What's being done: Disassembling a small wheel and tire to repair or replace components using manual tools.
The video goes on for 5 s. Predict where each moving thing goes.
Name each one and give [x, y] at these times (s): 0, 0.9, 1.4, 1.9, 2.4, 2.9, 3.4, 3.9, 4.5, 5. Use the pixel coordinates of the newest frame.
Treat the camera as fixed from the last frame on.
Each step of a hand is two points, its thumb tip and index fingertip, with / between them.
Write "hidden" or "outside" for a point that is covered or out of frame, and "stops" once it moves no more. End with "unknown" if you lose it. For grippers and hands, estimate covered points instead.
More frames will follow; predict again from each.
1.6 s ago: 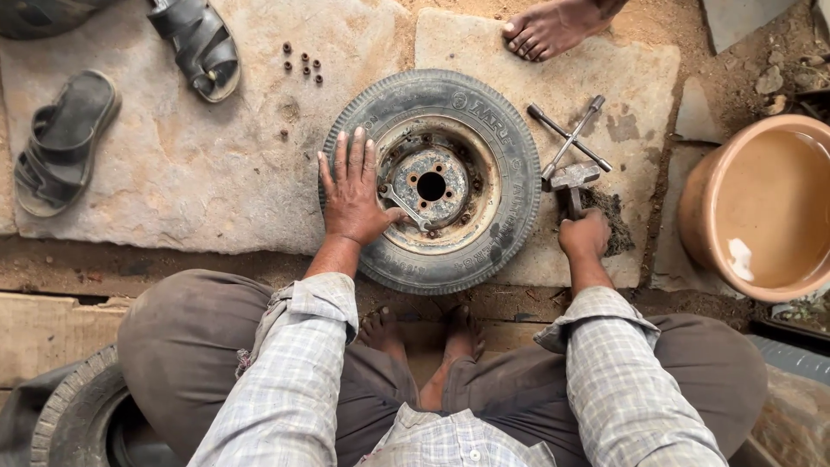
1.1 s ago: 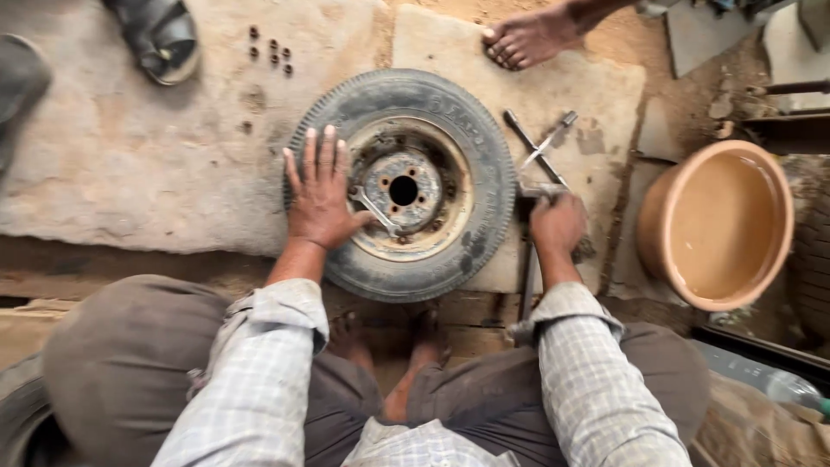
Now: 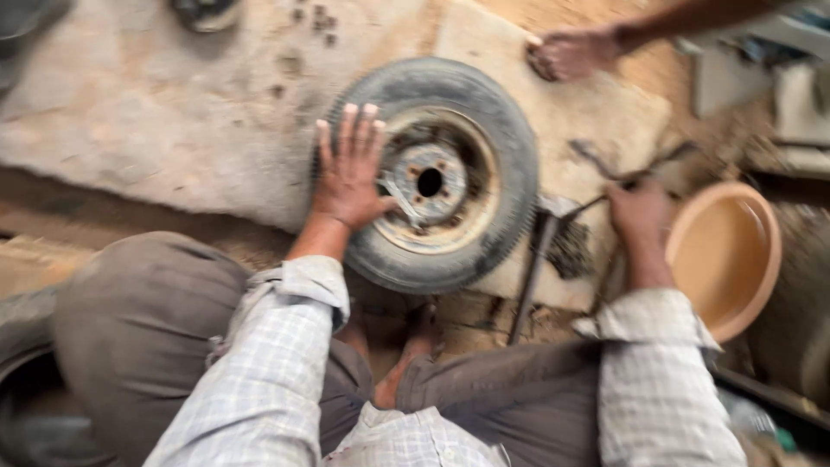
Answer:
cross-shaped lug wrench: [625, 182] [567, 211] stops
small silver spanner: [402, 201] [402, 201] [398, 201] [409, 216] [381, 194] [381, 192] [382, 194] [415, 205] [400, 194] [396, 208]
left hand: [401, 202]/[378, 119] [395, 208]/[376, 124] [398, 205]/[377, 122] [399, 197]/[427, 145] [433, 200]/[450, 153] [433, 204]/[446, 153] [433, 209]/[445, 154] [400, 153]/[413, 112] [363, 144]/[310, 114] [368, 141]/[316, 114]
right hand: [605, 185]/[623, 183] [587, 189]/[597, 183] [403, 227]/[416, 191] [399, 231]/[445, 157] [411, 219]/[430, 160] [406, 219]/[432, 155] [407, 223]/[435, 153] [413, 213]/[434, 180] [416, 209]/[427, 214] [397, 228]/[412, 237]

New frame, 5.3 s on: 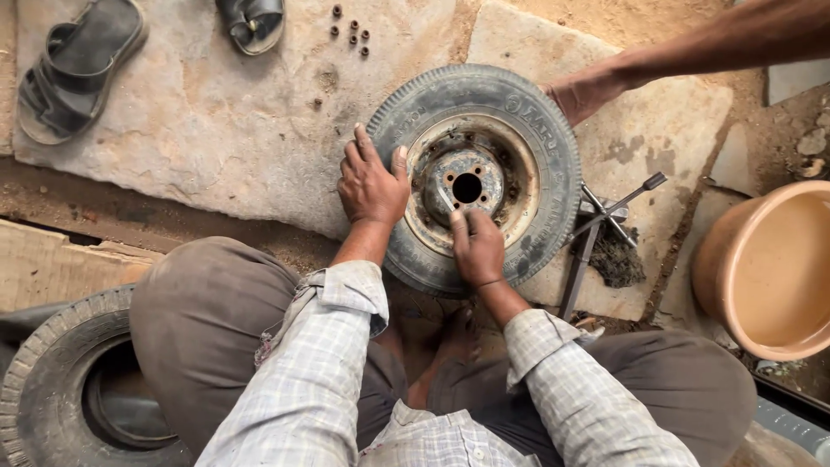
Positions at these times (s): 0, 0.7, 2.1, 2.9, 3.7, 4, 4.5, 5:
small silver spanner: [447, 201] [454, 192] outside hidden outside outside outside outside
left hand: [399, 149]/[351, 126] [411, 139]/[364, 118] outside outside outside outside outside outside
right hand: [453, 214]/[461, 227] [462, 204]/[472, 206] outside outside outside outside outside outside

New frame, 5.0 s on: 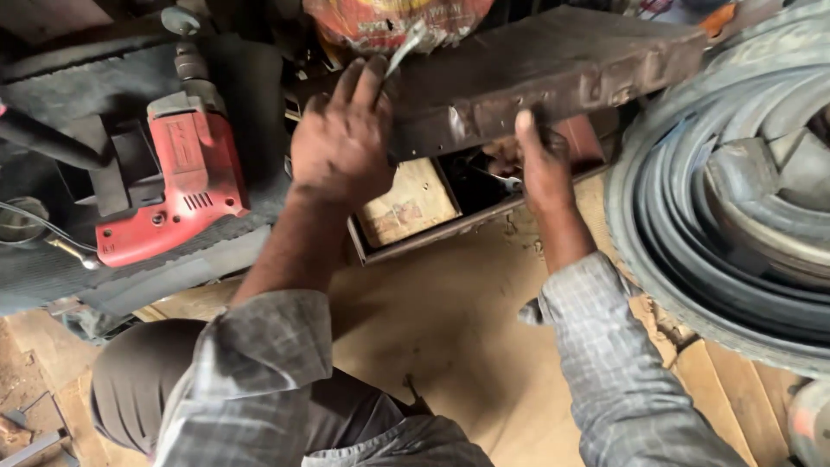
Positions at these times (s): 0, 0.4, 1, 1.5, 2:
small silver spanner: [401, 54] [397, 37] [395, 65] [401, 56] [399, 64]
brown metal toolbox with hinged lid: [499, 97] [506, 77] [492, 106] stops
left hand: [371, 145]/[387, 79] [378, 134]/[383, 52] [375, 152]/[381, 83] [371, 137]/[384, 75] [370, 142]/[379, 81]
right hand: [520, 122]/[498, 142] [407, 186]/[420, 174] [510, 195]/[500, 192] [511, 199]/[508, 190] [506, 197]/[504, 196]

